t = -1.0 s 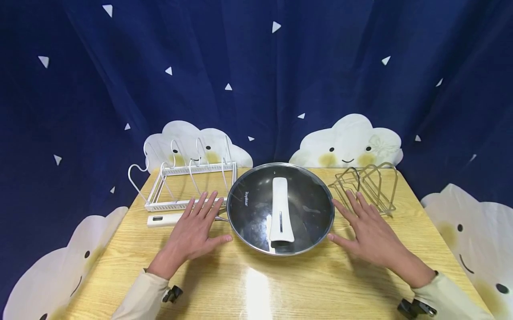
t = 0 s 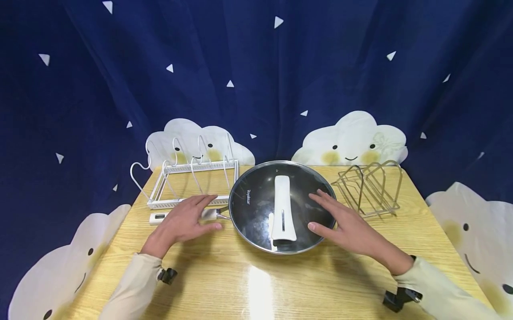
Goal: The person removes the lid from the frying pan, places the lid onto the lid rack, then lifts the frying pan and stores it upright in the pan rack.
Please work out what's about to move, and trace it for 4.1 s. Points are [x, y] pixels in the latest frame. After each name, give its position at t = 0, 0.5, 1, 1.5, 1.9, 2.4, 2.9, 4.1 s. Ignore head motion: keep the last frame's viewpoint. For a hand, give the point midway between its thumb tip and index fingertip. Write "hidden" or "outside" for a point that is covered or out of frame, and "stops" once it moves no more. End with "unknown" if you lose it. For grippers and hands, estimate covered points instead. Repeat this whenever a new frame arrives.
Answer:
right hand: [312, 209] [306, 207] [299, 203] [291, 210] [282, 216] [276, 215] stops

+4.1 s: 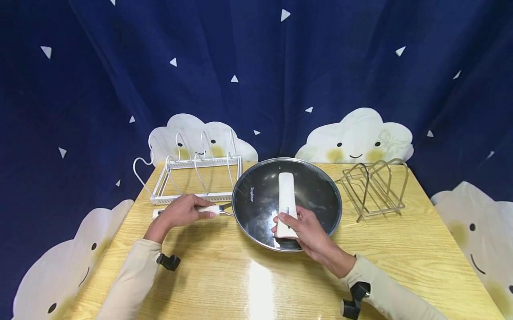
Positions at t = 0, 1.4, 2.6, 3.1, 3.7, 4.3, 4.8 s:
glass lid with white handle: [287, 204] [292, 192] [336, 154] [371, 138] [416, 120] [452, 115] [464, 123]
left hand: [217, 211] [219, 206] [253, 177] [277, 165] [302, 159] [325, 157] [344, 161]
right hand: [281, 213] [288, 205] [328, 180] [355, 168] [392, 157] [427, 154] [440, 161]

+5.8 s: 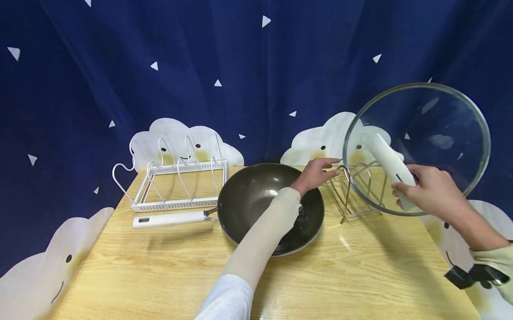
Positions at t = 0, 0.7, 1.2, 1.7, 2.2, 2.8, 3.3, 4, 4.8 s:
glass lid with white handle: [415, 150] [400, 155] [395, 156] [390, 157] [388, 156] [386, 157] [381, 157] [376, 158] [368, 160]
right hand: [395, 182] [384, 184] [380, 185] [379, 186] [377, 185] [375, 185] [373, 187] [370, 188] [363, 193]

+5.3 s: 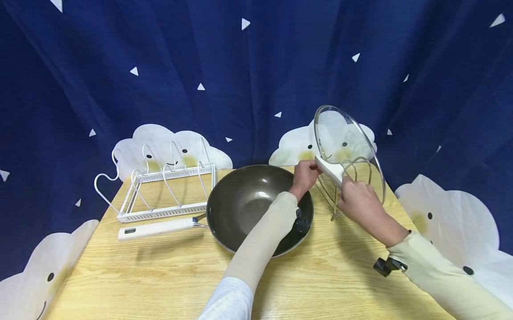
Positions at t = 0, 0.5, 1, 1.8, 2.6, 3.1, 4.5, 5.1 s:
left hand: [325, 169] [325, 168] [313, 164] [286, 169] [246, 186] [210, 194] [173, 221] [172, 221]
right hand: [348, 192] [345, 191] [345, 182] [314, 187] [303, 198] [302, 200] [311, 193] [312, 196]

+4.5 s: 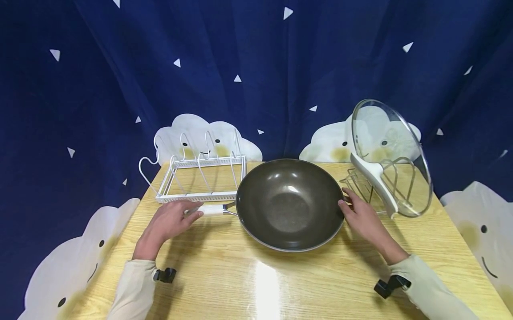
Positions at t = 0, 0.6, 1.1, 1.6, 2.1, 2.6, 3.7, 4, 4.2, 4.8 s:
dark frying pan with white handle: [290, 206] [290, 206] [290, 205] [289, 203] [288, 199] [287, 196] [287, 192] stops
left hand: [205, 207] [205, 207] [205, 209] [205, 212] [206, 213] [207, 216] [211, 222] [212, 226] [213, 227] [217, 233]
right hand: [343, 192] [344, 195] [344, 193] [342, 188] [340, 183] [337, 177] [333, 169] [332, 168] stops

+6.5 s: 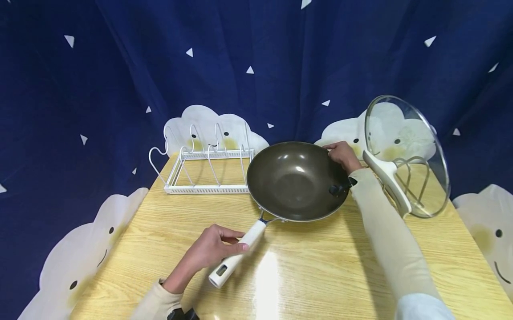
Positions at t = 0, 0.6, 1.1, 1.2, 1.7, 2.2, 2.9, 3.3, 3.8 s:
left hand: [249, 241] [258, 245] [268, 249] [270, 250] [278, 253] [286, 256] [294, 257] stops
right hand: [330, 151] [327, 149] [324, 147] [324, 147] [321, 145] [317, 144] [315, 143] [318, 139] [319, 135]

